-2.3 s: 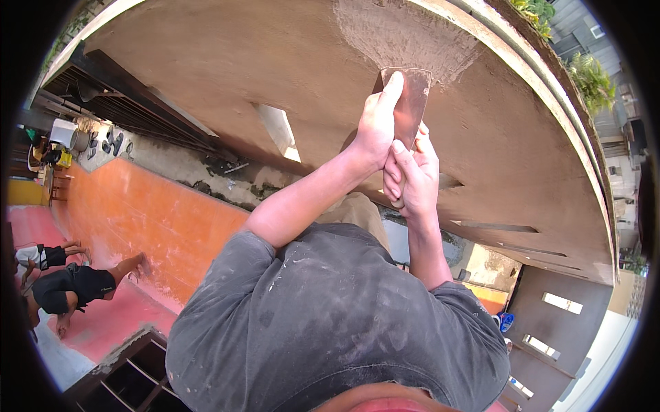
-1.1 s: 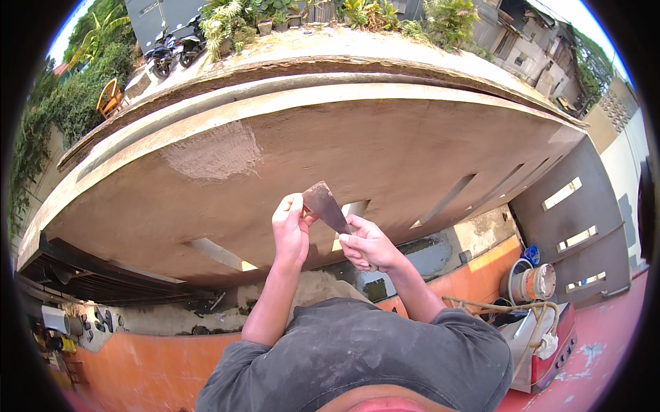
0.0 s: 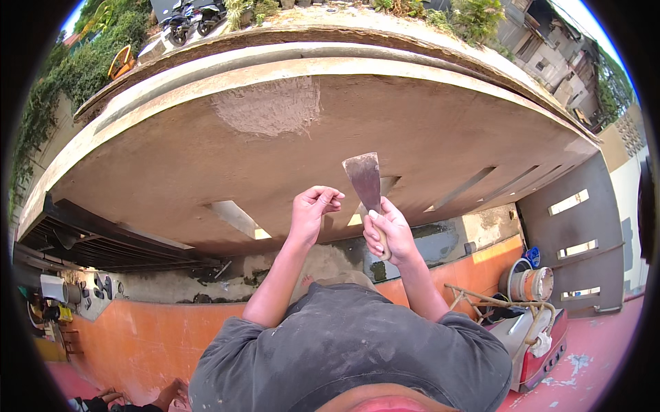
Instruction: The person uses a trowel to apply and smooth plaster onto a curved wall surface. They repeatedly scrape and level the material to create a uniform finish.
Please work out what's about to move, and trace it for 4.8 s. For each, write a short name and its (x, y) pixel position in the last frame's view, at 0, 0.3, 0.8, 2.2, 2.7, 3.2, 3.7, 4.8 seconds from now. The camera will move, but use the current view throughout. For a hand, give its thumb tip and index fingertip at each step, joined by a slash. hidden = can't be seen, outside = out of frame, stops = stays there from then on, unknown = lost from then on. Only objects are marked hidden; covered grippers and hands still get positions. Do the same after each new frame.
metal putty knife with wooden handle: (370, 197) (359, 199) (324, 181) (301, 118) (301, 116) (302, 121) (303, 116) (374, 188)
left hand: (331, 188)/(334, 195) (328, 200)/(331, 206) (336, 215)/(335, 197) (350, 183)/(346, 157) (350, 186)/(351, 162) (350, 183)/(348, 160) (347, 178)/(337, 149) (326, 218)/(333, 209)
right hand: (372, 211)/(368, 204) (360, 208)/(355, 205) (315, 187)/(336, 159) (307, 136)/(300, 99) (307, 139)/(298, 103) (312, 141)/(301, 103) (312, 137)/(306, 98) (366, 195)/(350, 193)

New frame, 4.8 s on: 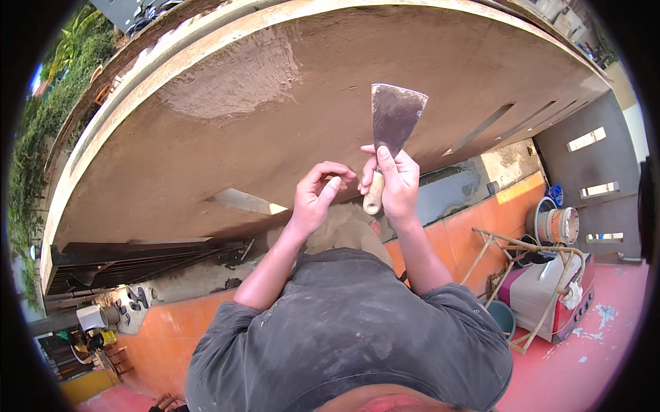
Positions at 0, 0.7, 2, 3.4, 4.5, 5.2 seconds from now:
metal putty knife with wooden handle: (389, 141) (358, 130) (348, 121) (338, 95) (352, 120) (363, 117)
left hand: (338, 182)/(345, 170) (338, 103)/(358, 107) (318, 88)/(347, 94) (313, 45)/(338, 67) (371, 172)/(364, 135) (349, 165)/(350, 142)
right hand: (381, 151)/(362, 151) (374, 140)/(350, 145) (350, 138)/(342, 149) (338, 105)/(341, 131) (353, 117)/(341, 118) (368, 118)/(355, 122)

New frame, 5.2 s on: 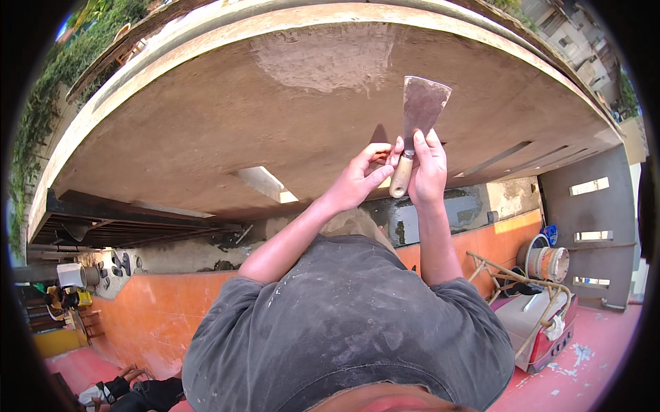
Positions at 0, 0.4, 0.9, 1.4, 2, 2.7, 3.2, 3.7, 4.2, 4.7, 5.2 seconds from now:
metal putty knife with wooden handle: (417, 130) (372, 123) (369, 125) (364, 104) (362, 104) (361, 82) (358, 102) (359, 80) (361, 76) (357, 69) (351, 75)
left hand: (392, 171)/(393, 150) (399, 182)/(399, 166) (392, 179)/(396, 162) (402, 172)/(406, 150) (402, 185)/(411, 167) (406, 174)/(415, 156) (400, 182)/(411, 170) (398, 175)/(407, 156) (405, 172)/(412, 154) (408, 168)/(415, 143) (402, 164)/(410, 141)
right hand: (421, 132)/(408, 133) (376, 137)/(409, 102) (371, 139)/(378, 99) (377, 115)/(374, 82) (377, 117)/(375, 82) (377, 99)/(372, 63) (372, 114)/(370, 78) (374, 99)/(370, 64) (380, 93)/(374, 54) (378, 88)/(370, 46) (370, 93)/(362, 50)

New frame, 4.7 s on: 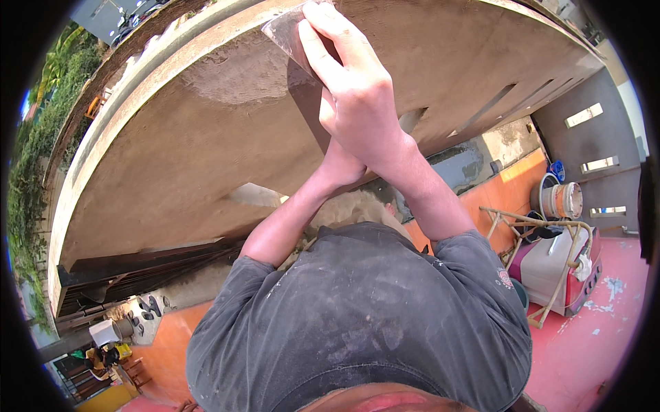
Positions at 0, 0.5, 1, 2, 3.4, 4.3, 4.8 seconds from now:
metal putty knife with wooden handle: (306, 62) (302, 69) (307, 65) (308, 58) (338, 108) (387, 173) (422, 185)
left hand: (392, 147)/(393, 118) (385, 144)/(387, 118) (387, 142)/(389, 116) (390, 140)/(393, 115) (379, 158)/(378, 133) (410, 212)/(407, 206) (433, 238)/(426, 233)
right hand: (332, 76)/(308, 35) (326, 83)/(301, 42) (328, 78)/(302, 38) (333, 72)/(311, 31) (345, 112)/(329, 79) (383, 195)/(403, 149) (417, 209)/(399, 211)

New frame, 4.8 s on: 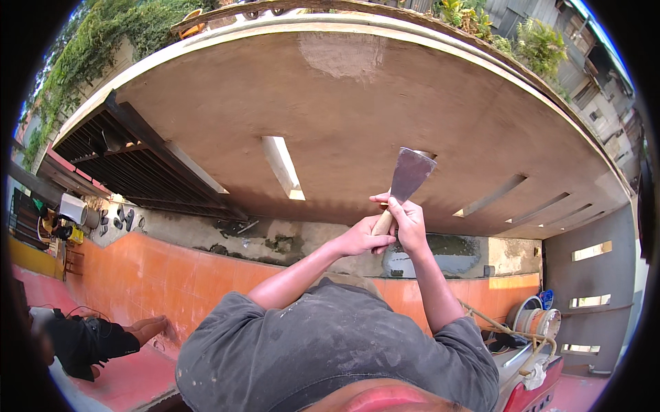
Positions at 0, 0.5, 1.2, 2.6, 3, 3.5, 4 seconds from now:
metal putty knife with wooden handle: (401, 188) (354, 183) (379, 163) (398, 108) (397, 113) (394, 107) (393, 114)
left hand: (393, 241)/(390, 236) (343, 230)/(346, 222) (337, 186)/(343, 185) (386, 82)/(404, 101) (386, 85)/(404, 103) (383, 79)/(400, 98) (379, 87)/(397, 106)
right hand: (389, 201)/(376, 199) (342, 191)/(343, 180) (382, 157)/(368, 154) (399, 124)/(387, 130) (394, 128)/(384, 133) (391, 122)/(380, 126) (392, 129)/(382, 133)

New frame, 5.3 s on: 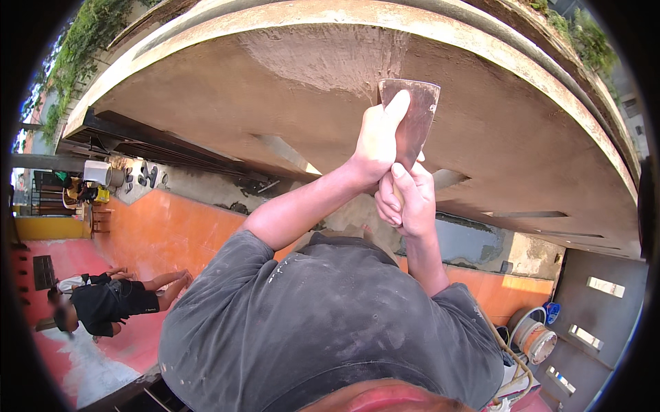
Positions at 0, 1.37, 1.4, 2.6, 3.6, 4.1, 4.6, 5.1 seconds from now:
metal putty knife with wooden handle: (408, 140) (409, 119) (410, 130) (352, 166) (374, 186) (376, 141) (354, 145) (362, 142)
left hand: (396, 93)/(421, 124) (399, 67)/(429, 103) (401, 69)/(429, 105) (344, 159)/(360, 160) (355, 237)/(358, 224) (380, 191)/(375, 179) (359, 186)/(354, 178) (381, 190)/(377, 177)
right hand: (397, 165)/(387, 180) (398, 155)/(379, 159) (398, 156)/(379, 161) (349, 182)/(339, 172) (364, 191)/(366, 177) (424, 173)/(419, 156) (422, 203)/(420, 185) (359, 134)/(354, 134)

